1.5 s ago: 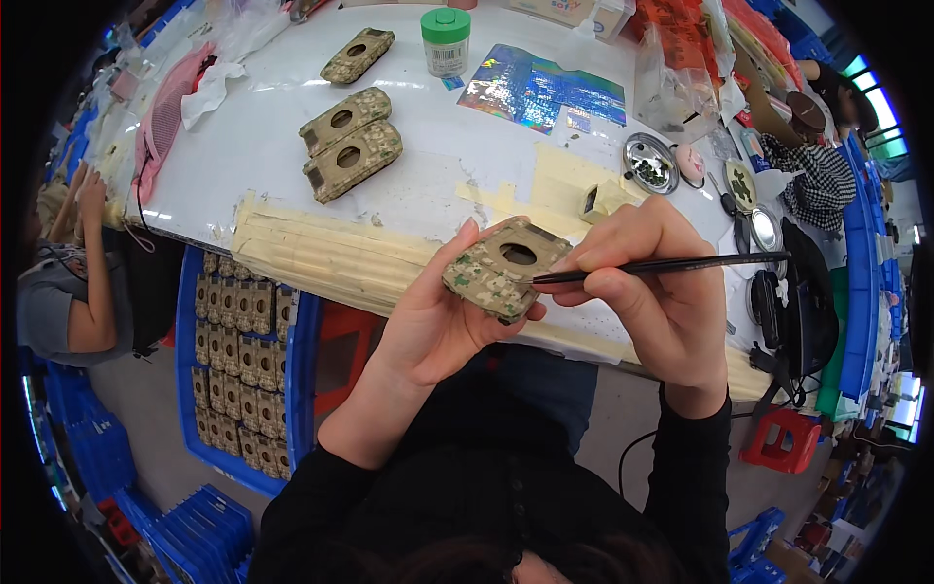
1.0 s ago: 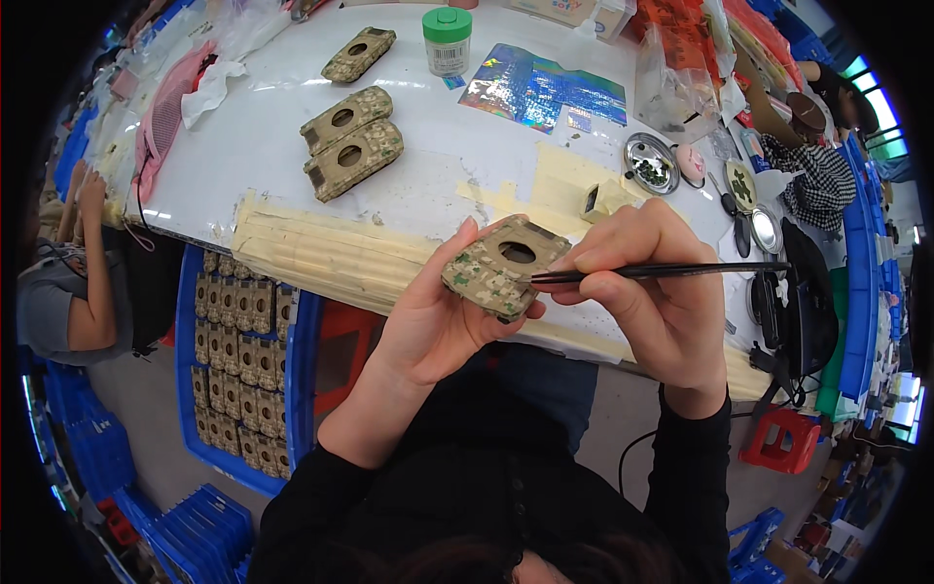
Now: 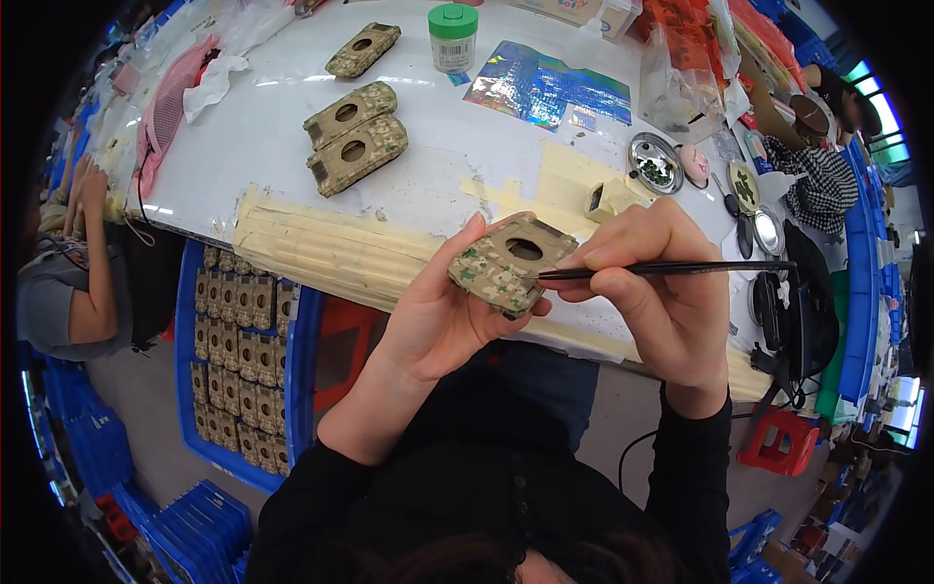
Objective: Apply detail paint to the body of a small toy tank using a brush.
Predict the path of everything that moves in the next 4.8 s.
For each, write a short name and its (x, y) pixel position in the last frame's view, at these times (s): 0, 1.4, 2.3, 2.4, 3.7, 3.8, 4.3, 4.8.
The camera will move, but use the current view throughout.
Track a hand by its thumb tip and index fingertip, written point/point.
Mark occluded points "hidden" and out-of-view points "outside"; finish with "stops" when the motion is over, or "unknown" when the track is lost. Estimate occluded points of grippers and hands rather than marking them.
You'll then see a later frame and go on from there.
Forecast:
camouflage toy tank body: (512, 263) (509, 261) (517, 274) (520, 274) (524, 276) (524, 276) (524, 277) (535, 268)
black tweezers: (665, 269) (660, 275) (669, 286) (662, 289) (655, 293) (657, 293) (661, 289) (672, 281)
left hand: (459, 217)/(532, 225) (459, 218)/(527, 225) (479, 266)/(514, 211) (485, 279)/(516, 213) (509, 302)/(519, 217) (508, 302)/(519, 216) (463, 245)/(514, 209) (491, 250)/(508, 199)
right hand: (582, 282)/(586, 265) (575, 288)/(581, 272) (624, 288)/(624, 262) (616, 294)/(616, 268) (600, 301)/(607, 277) (601, 303)/(608, 277) (607, 294)/(609, 273) (634, 282)/(629, 263)

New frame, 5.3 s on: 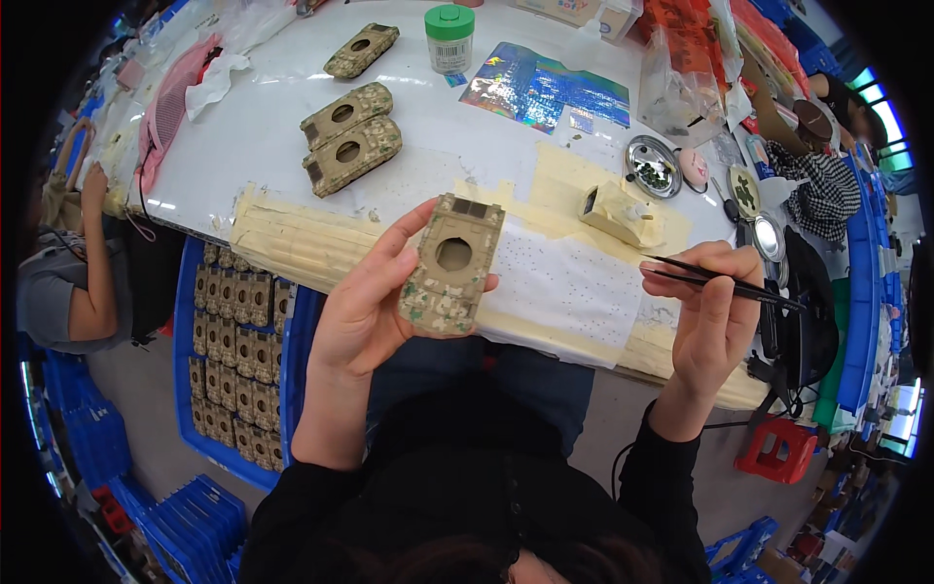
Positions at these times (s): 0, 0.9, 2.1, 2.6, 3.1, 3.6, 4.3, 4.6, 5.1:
camouflage toy tank body: (451, 266) (262, 195) (265, 164) stops
camouflage toy tank body: (353, 156) (353, 156) (354, 153) (500, 254) (570, 259) (524, 237) (529, 243) (540, 250) (554, 265)
black tweezers: (724, 283) (745, 277) (753, 289) (691, 297) (679, 315) (721, 297) (673, 252) (723, 298) (678, 319)
thin wooden toothpick: (645, 218) (645, 218) (645, 218) (645, 218) (645, 218) (645, 218) (642, 215) (697, 239) (614, 290)
left hand: (407, 244)/(439, 202) (234, 206)/(242, 178) (356, 179)/(341, 160) (472, 305)/(466, 258) (536, 313)/(495, 165) (454, 214)/(530, 199) (465, 212)/(540, 208) (479, 217)/(548, 214) (499, 231)/(559, 228)
right hand: (721, 280)/(703, 262) (749, 271)/(736, 255) (764, 281)/(743, 252) (641, 324)/(674, 277) (565, 343)/(659, 299) (703, 261)/(697, 259) (649, 219)/(660, 212) (688, 245)/(704, 242) (617, 295)/(639, 286)

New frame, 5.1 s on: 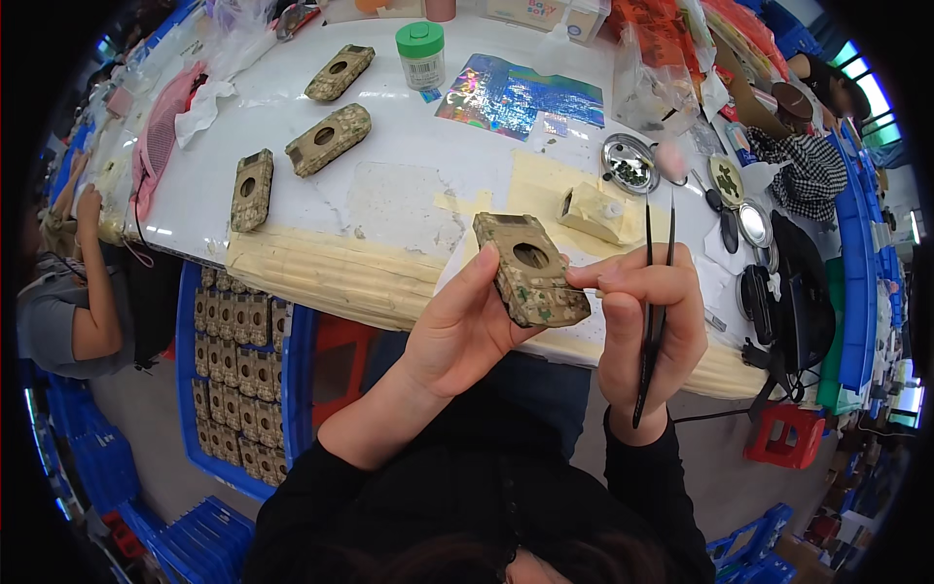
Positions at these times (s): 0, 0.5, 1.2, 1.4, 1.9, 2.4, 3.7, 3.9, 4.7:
camouflage toy tank body: (531, 269) (531, 269) (531, 270) (529, 270) (404, 223) (402, 223) (408, 224) (409, 225) hidden
black tweezers: (652, 311) (646, 311) (654, 309) (676, 300) (654, 242) (618, 308) (578, 259) (570, 263) (570, 261)
thin wooden toothpick: (582, 288) (578, 290) (581, 285) (588, 272) (622, 212) stops
right hand: (589, 292)/(610, 282) (581, 292)/(603, 282) (595, 286)/(608, 281) (637, 265)/(643, 264) (630, 205)/(642, 203) (584, 301)/(615, 236) (531, 263)/(532, 264) stops

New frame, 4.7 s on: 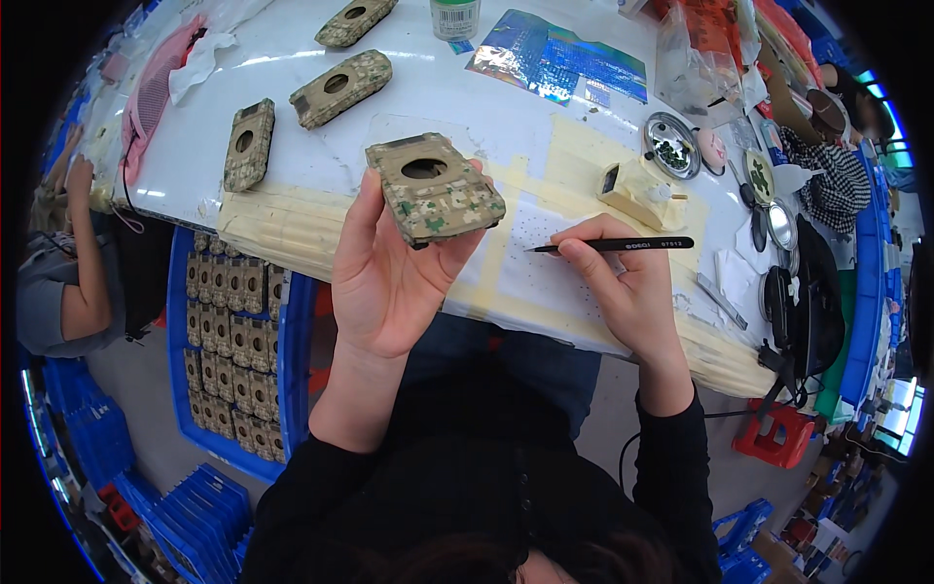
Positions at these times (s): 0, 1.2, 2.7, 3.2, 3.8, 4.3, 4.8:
black tweezers: (611, 244) (611, 244) (694, 295) stops
right hand: (565, 247)/(563, 245) (564, 247)/(561, 247) (620, 290)/(617, 265) unknown

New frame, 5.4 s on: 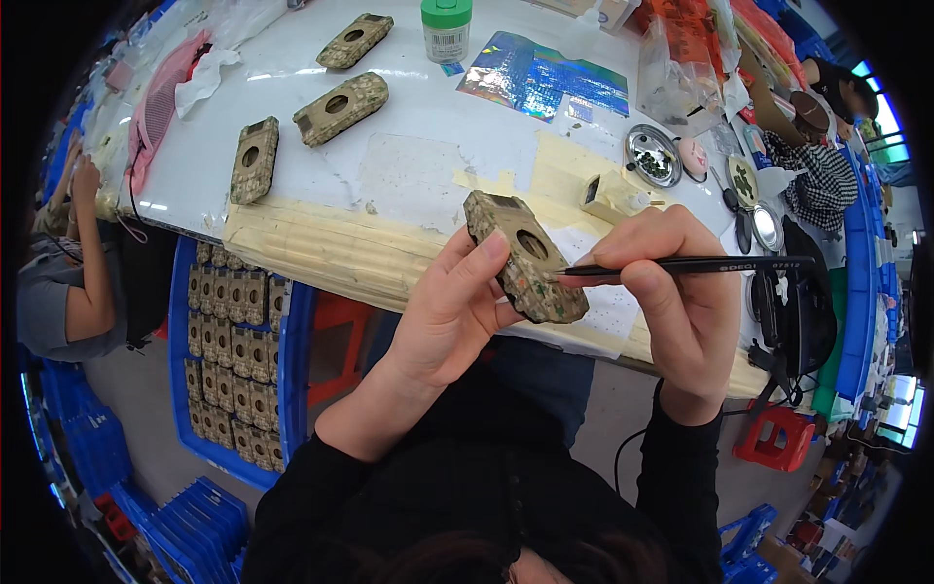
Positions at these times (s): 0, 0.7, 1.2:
right hand: (618, 267)/(610, 262) (600, 279)/(601, 272) unknown

